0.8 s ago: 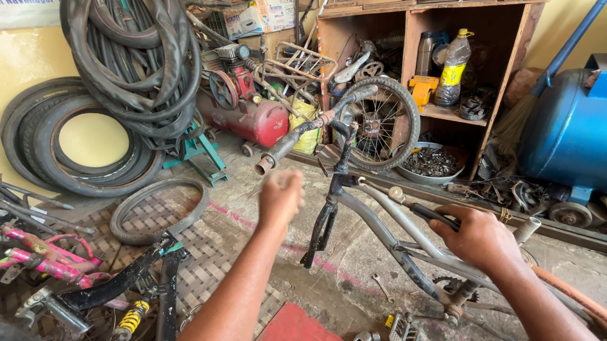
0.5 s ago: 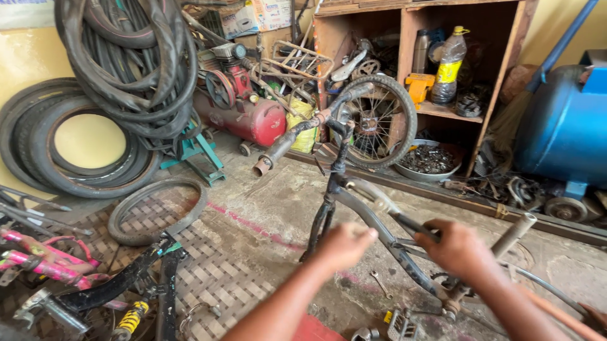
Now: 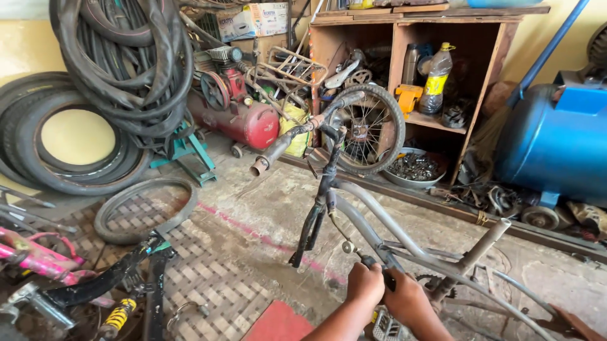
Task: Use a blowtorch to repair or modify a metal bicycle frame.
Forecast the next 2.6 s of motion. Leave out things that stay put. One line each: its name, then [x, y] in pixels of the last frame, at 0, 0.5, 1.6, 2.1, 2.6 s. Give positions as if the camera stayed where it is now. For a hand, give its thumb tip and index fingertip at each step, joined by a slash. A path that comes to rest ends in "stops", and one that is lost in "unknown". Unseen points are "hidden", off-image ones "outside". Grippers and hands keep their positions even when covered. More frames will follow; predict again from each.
blowtorch with black handle and orange hose: [368, 262] [365, 266] [367, 266] [359, 260] [355, 246]
left hand: [377, 263]/[369, 271] [374, 269]/[362, 275] [372, 268]/[357, 270] [338, 254]/[326, 248] [362, 281]/[362, 276]
right hand: [384, 286]/[389, 270] [375, 282]/[384, 275] [372, 280]/[385, 273] [364, 278]/[380, 268] [368, 269]/[368, 263]

